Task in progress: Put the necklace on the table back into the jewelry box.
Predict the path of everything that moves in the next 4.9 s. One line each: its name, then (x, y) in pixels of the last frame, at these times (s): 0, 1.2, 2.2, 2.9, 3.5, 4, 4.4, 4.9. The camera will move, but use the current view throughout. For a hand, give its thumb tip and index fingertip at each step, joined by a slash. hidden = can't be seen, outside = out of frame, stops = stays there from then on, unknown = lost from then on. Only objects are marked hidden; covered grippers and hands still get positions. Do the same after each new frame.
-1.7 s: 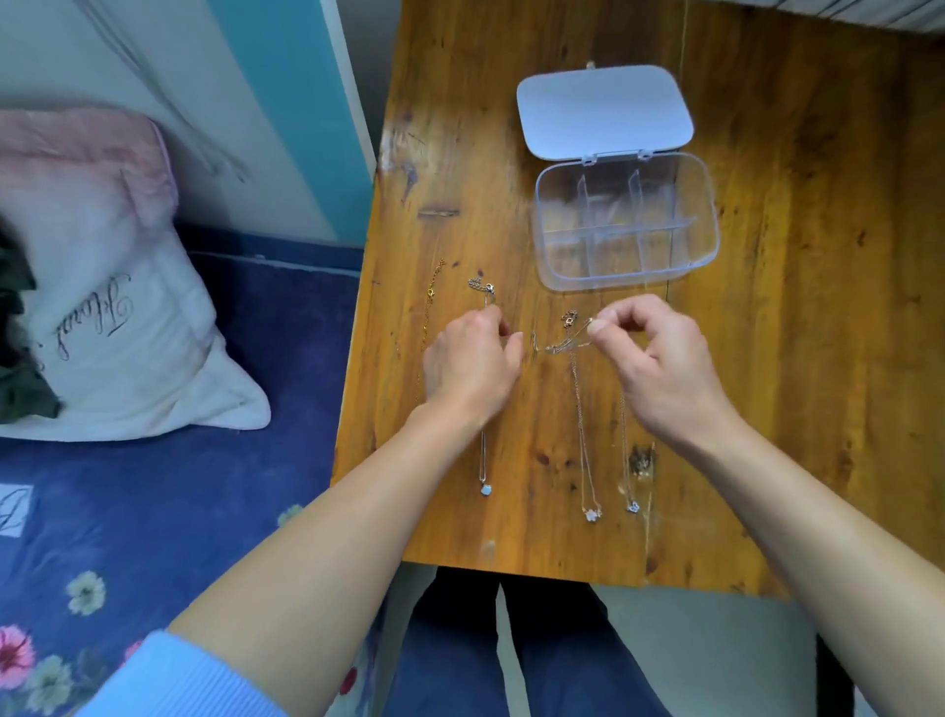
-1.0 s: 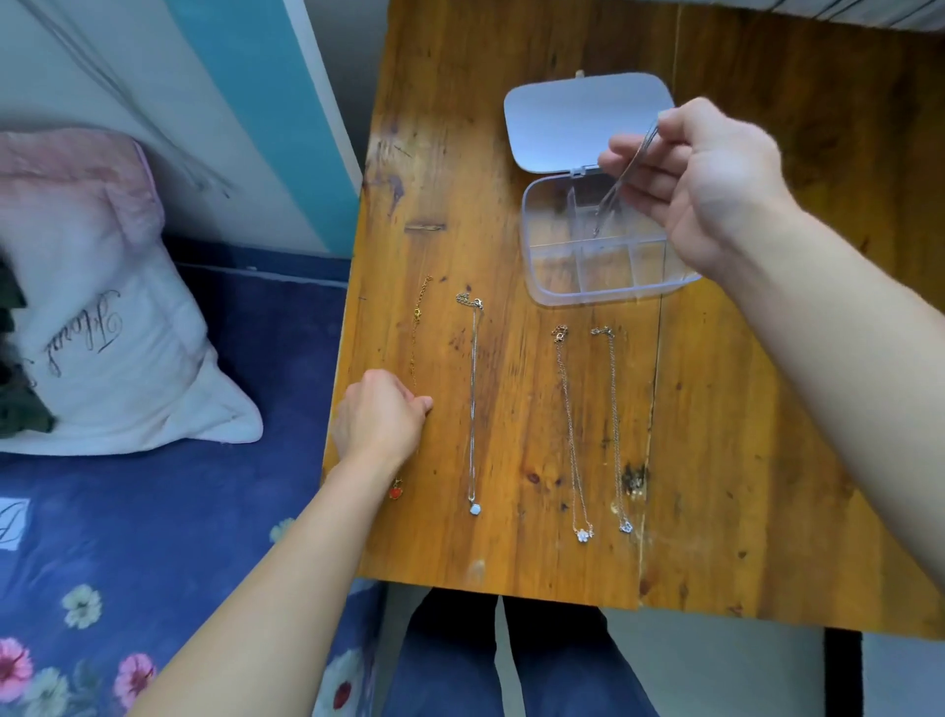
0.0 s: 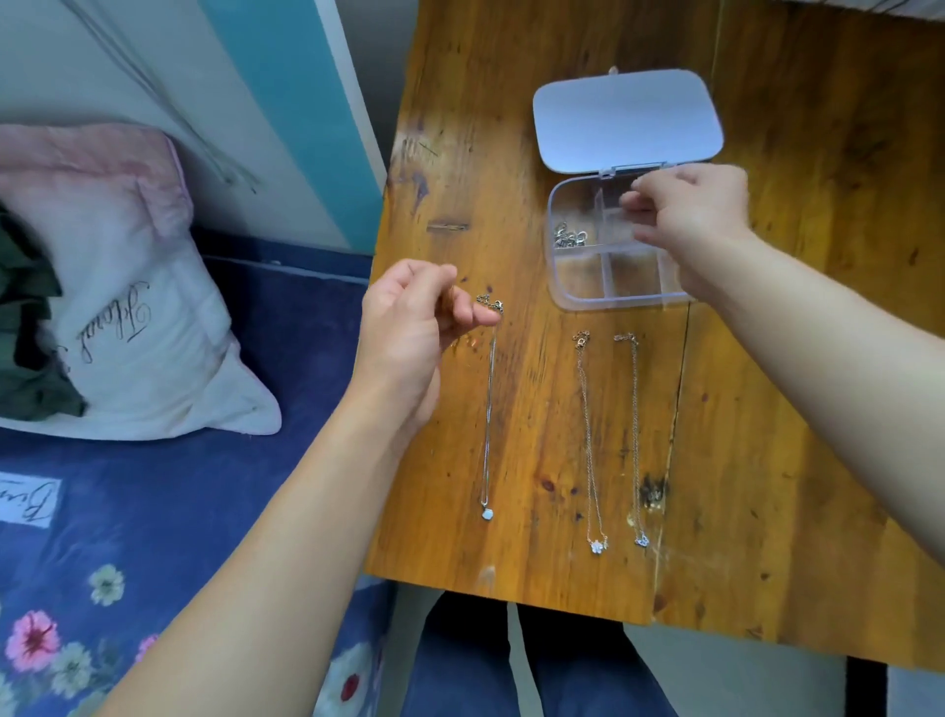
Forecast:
clear jewelry box with white lid: (623, 229) (644, 228) stops
gold necklace with red pendant: (447, 322) hidden (569, 273) stops
thin silver necklace with small pendant: (635, 436) (635, 436) (626, 430) (802, 200) (750, 252) (701, 280) stops
left hand: (449, 271)/(455, 286) (588, 243)/(583, 255) (571, 360)/(558, 355) (565, 332)/(582, 287) (567, 339)/(581, 291) (566, 342)/(577, 297) (565, 386)/(586, 359) (577, 407)/(575, 405)
right hand: (644, 187)/(629, 191) (736, 239)/(729, 224) (625, 434)/(633, 451) (839, 167)/(810, 185) (793, 217)/(783, 218) (729, 264)/(722, 283) (678, 407)/(688, 380) (668, 422)/(679, 382)

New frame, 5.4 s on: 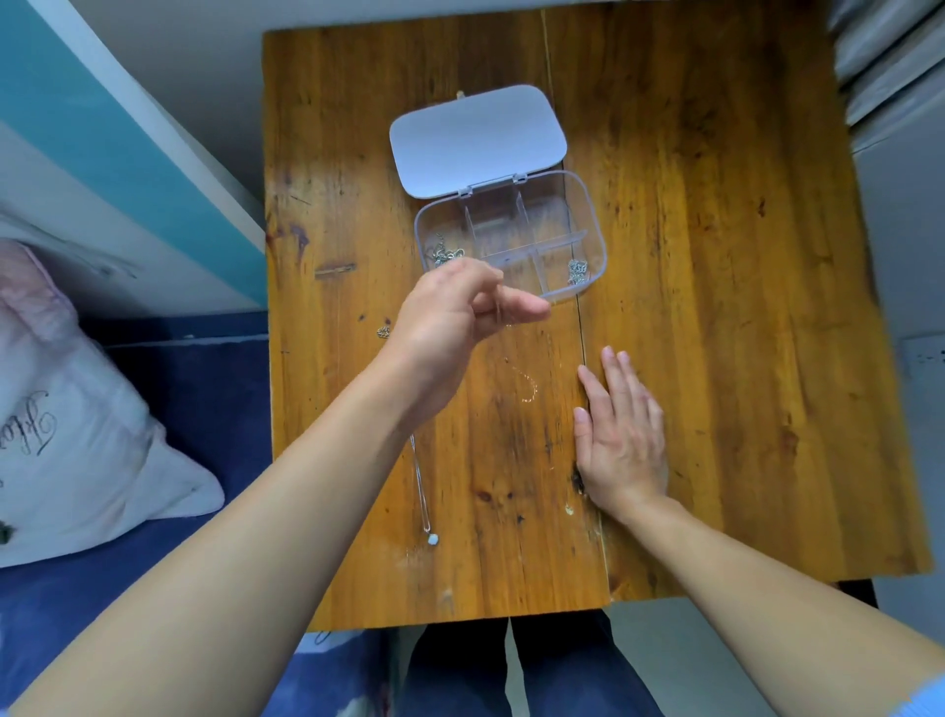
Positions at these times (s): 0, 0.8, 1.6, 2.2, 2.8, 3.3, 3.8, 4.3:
rose gold necklace with flower pendant: (505, 347) (494, 225) (505, 250) (494, 237) stops
silver necklace with round pendant: (415, 451) (415, 451) (415, 451) (415, 451) (411, 434) (409, 450) (538, 419) (812, 323)
left hand: (493, 279)/(510, 289) (486, 164)/(490, 163) (509, 222)/(504, 227) (390, 267)/(387, 265) (379, 324)/(366, 340) (399, 349)/(389, 357) (486, 310)/(476, 300) (769, 174)/(779, 185)
right hand: (582, 408)/(587, 368) (583, 405)/(587, 365) (584, 406)/(587, 366) (581, 407)/(584, 369) (423, 536)/(436, 534) (443, 528)/(454, 535) (607, 513)/(618, 525) (799, 424)/(808, 431)

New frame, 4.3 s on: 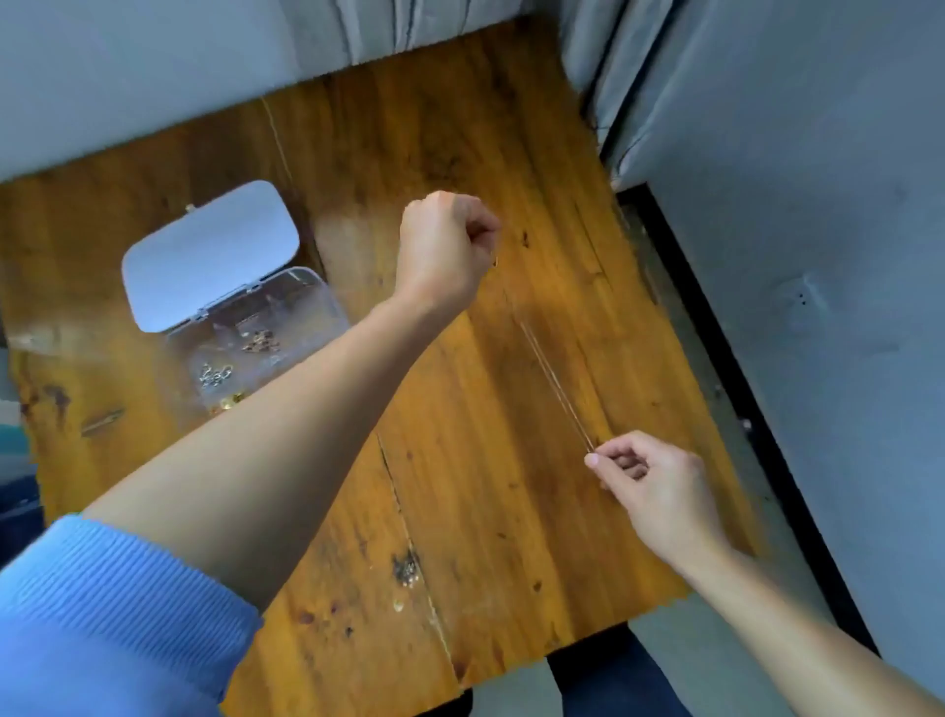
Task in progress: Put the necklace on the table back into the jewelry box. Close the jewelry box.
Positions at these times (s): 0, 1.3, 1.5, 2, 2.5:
clear jewelry box with white lid: (254, 328) (254, 328) (284, 342) (244, 364) (252, 395)
silver necklace with round pendant: (549, 370) (503, 304) stops
left hand: (476, 229)/(494, 234) (98, 315)/(96, 313) (108, 313)/(127, 323) (107, 294)/(106, 286) (130, 401)/(147, 379)
right hand: (590, 458)/(597, 465) (308, 271)/(320, 266) (265, 209)/(295, 206) (293, 244)/(296, 228) (328, 382)/(321, 342)

